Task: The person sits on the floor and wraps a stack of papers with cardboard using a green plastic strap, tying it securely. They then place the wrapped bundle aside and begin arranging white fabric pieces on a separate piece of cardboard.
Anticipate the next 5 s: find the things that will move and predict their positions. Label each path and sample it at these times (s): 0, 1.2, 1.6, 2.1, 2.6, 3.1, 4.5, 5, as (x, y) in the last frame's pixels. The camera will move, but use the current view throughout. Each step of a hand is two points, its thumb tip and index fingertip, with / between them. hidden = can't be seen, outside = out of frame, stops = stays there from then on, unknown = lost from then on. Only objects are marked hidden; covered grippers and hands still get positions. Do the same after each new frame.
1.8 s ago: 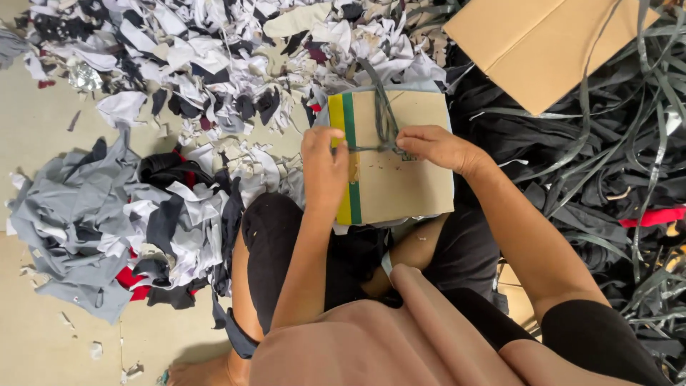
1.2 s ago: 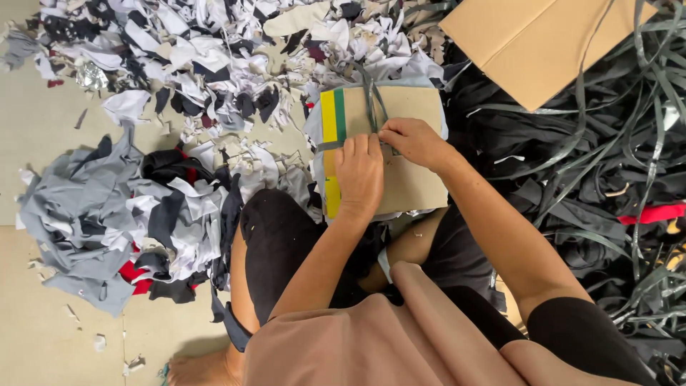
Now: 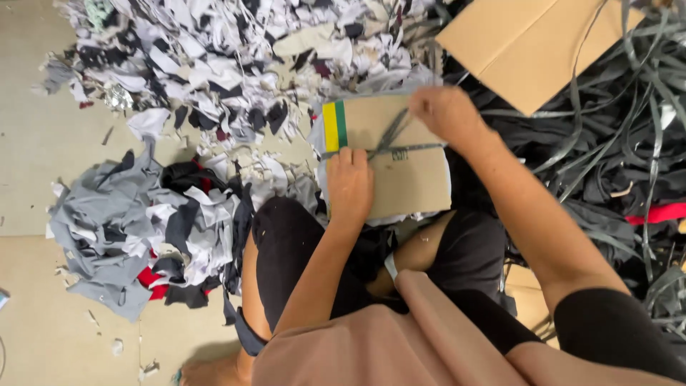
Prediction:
dark green plastic strap: (377, 150) (381, 152) (383, 139) (378, 146) (392, 150) (383, 151) (381, 143) (388, 164)
white fabric scrap: hidden (380, 61) (393, 53) (420, 102) (536, 129) hidden hidden hidden
left hand: (358, 161)/(361, 164) (376, 186)/(367, 160) (374, 165)/(366, 146) (397, 148)/(396, 125) (392, 151)/(398, 144) (380, 166)/(392, 169) (379, 174)/(387, 178) (386, 159)/(397, 165)
right hand: (415, 110)/(416, 105) (364, 92)/(382, 98) (404, 45)/(402, 49) (435, 86)/(404, 106) (586, 126)/(608, 100) (417, 234)/(428, 235) (369, 236)/(363, 229) (436, 237)/(426, 235)

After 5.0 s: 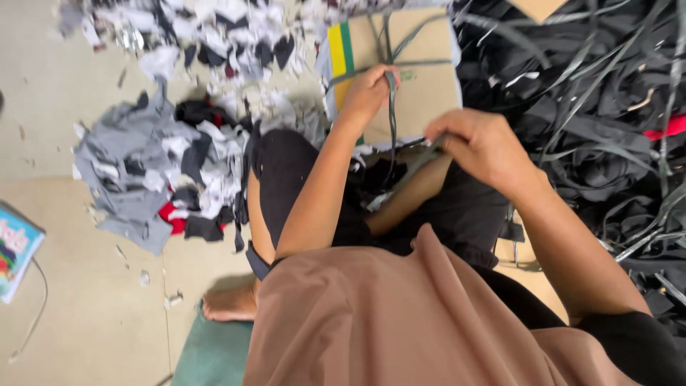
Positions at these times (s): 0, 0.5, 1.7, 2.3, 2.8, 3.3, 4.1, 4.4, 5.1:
dark green plastic strap: (390, 73) (398, 55) (396, 69) (396, 69) (394, 68) (399, 60) (394, 32) (373, 36) (385, 55)
left hand: (390, 74)/(401, 81) (395, 48)/(406, 47) (398, 77)/(403, 67) (399, 74)/(401, 66) (399, 75)/(400, 70) (394, 52)/(403, 58) (409, 62)/(390, 92) (387, 77)/(379, 98) (385, 64)/(395, 63)
right hand: (436, 136)/(426, 135) outside (404, 78)/(401, 85) (399, 77)/(403, 82) (407, 79)/(403, 67) (490, 47)/(495, 35) (339, 56)/(321, 56) (308, 68)/(273, 49) (399, 50)/(393, 37)

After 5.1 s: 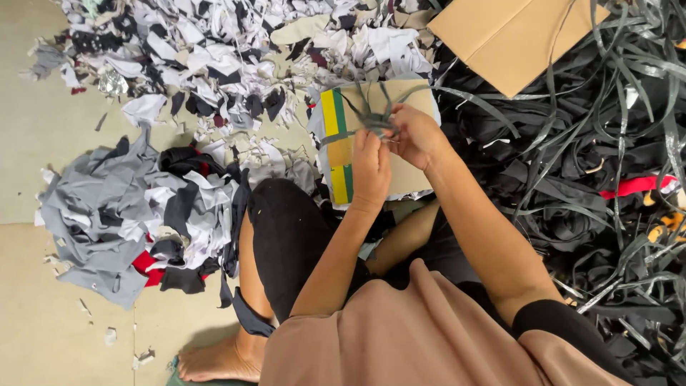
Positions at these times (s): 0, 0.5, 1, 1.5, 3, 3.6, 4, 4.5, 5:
cardboard-covered bundle with yellow and green stripe: (381, 142) (381, 142) (381, 142) (381, 142) (365, 127) (366, 124) (372, 143) (373, 149) (377, 137)
dark green plastic strap: (379, 125) (385, 128) (400, 133) (383, 136) (363, 97) (348, 75) (369, 94) (374, 120) (392, 115)
left hand: (382, 138)/(391, 138) (398, 139)/(399, 140) (414, 148)/(413, 141) (389, 149)/(398, 153) (348, 89)/(344, 83) (363, 96)/(370, 93) (368, 134)/(376, 139) (370, 124)/(375, 128) (389, 117)/(389, 116)
right hand: (391, 119)/(385, 107) (393, 126)/(390, 102) (422, 138)/(421, 121) (415, 130)/(416, 126) (356, 46)/(356, 66) (338, 67)/(339, 89) (364, 87)/(359, 111) (370, 124)/(375, 121) (390, 85)/(389, 94)

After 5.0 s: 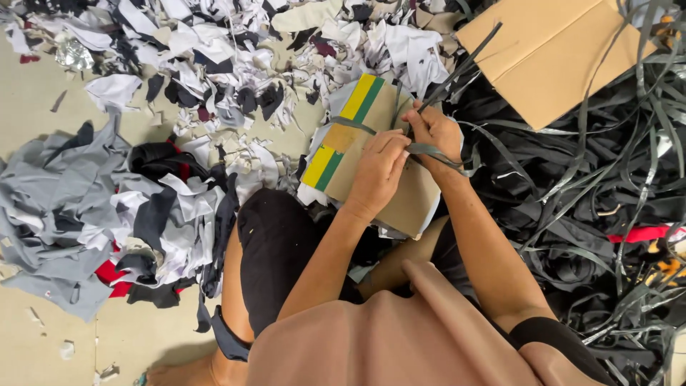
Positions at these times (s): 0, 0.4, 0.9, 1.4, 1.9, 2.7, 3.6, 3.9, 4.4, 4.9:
cardboard-covered bundle with yellow and green stripe: (384, 157) (384, 147) (378, 147) (385, 134) (379, 129) (378, 143) (373, 150) (378, 148) (380, 155) (374, 139)
dark green plastic strap: (409, 144) (416, 132) (398, 130) (398, 130) (383, 122) (387, 131) (372, 135) (376, 130) (384, 141) (391, 124)
left hand: (407, 149)/(407, 147) (418, 145)/(410, 149) (400, 134)/(391, 151) (394, 144)/(386, 156) (404, 144)/(397, 153) (380, 142)/(375, 159) (352, 138)/(361, 119) (374, 146)/(368, 132) (383, 141)/(377, 142) (397, 132)/(390, 139)
right hand: (410, 107)/(406, 115) (416, 92)/(422, 104) (420, 70)/(412, 87) (410, 63)/(415, 71) (415, 68)/(413, 74) (400, 95)/(402, 99) (375, 133)/(377, 127) (376, 132)/(379, 129) (391, 122)/(388, 123) (389, 92)/(398, 100)

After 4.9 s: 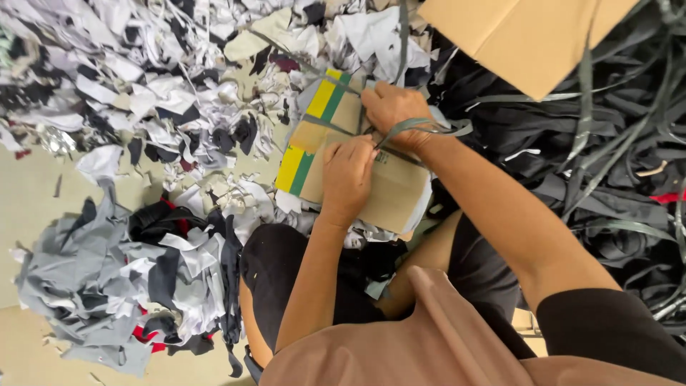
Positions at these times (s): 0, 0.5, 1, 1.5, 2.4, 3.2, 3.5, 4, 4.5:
cardboard-covered bundle with yellow and green stripe: (359, 155) (348, 163) (344, 172) (348, 180) (356, 181) (359, 190) (370, 193) (363, 196) (119, 178)
dark green plastic strap: (372, 137) (374, 152) (365, 149) (374, 162) (378, 165) (364, 159) (363, 161) (355, 166) (126, 132)
left hand: (376, 151)/(372, 158) (363, 142)/(362, 149) (366, 157)/(364, 163) (375, 162)/(368, 164) (370, 181)/(365, 185) (349, 209)/(343, 190) (346, 220)/(326, 197) (310, 229)/(303, 213) (352, 202)/(348, 190)
right hand: (364, 99)/(376, 104) (380, 168)/(384, 168) (370, 148)/(372, 146) (383, 165)/(383, 165) (400, 145)/(399, 144) (374, 173)/(368, 156) (358, 178)/(374, 164) (367, 173)/(375, 165) (161, 129)/(146, 131)

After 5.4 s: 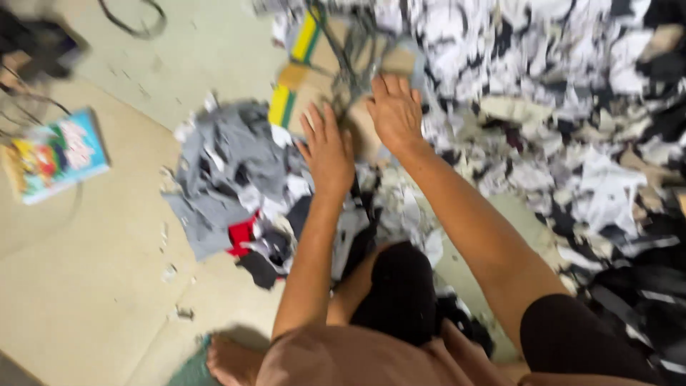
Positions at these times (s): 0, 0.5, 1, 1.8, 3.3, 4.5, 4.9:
cardboard-covered bundle with yellow and green stripe: (345, 86) (343, 71) (352, 99) stops
dark green plastic strap: hidden hidden hidden hidden outside (568, 304) (558, 311)
left hand: (348, 133)/(326, 105) (348, 128)/(329, 98) (395, 238)/(376, 215) (430, 293)/(424, 271) (673, 371)/(684, 361) (385, 181)/(390, 162) (389, 206)/(401, 186)
right hand: (365, 99)/(369, 78) (343, 87)/(345, 85) (460, 307)/(464, 289) (440, 330)/(434, 315) (645, 367)/(630, 366) unknown

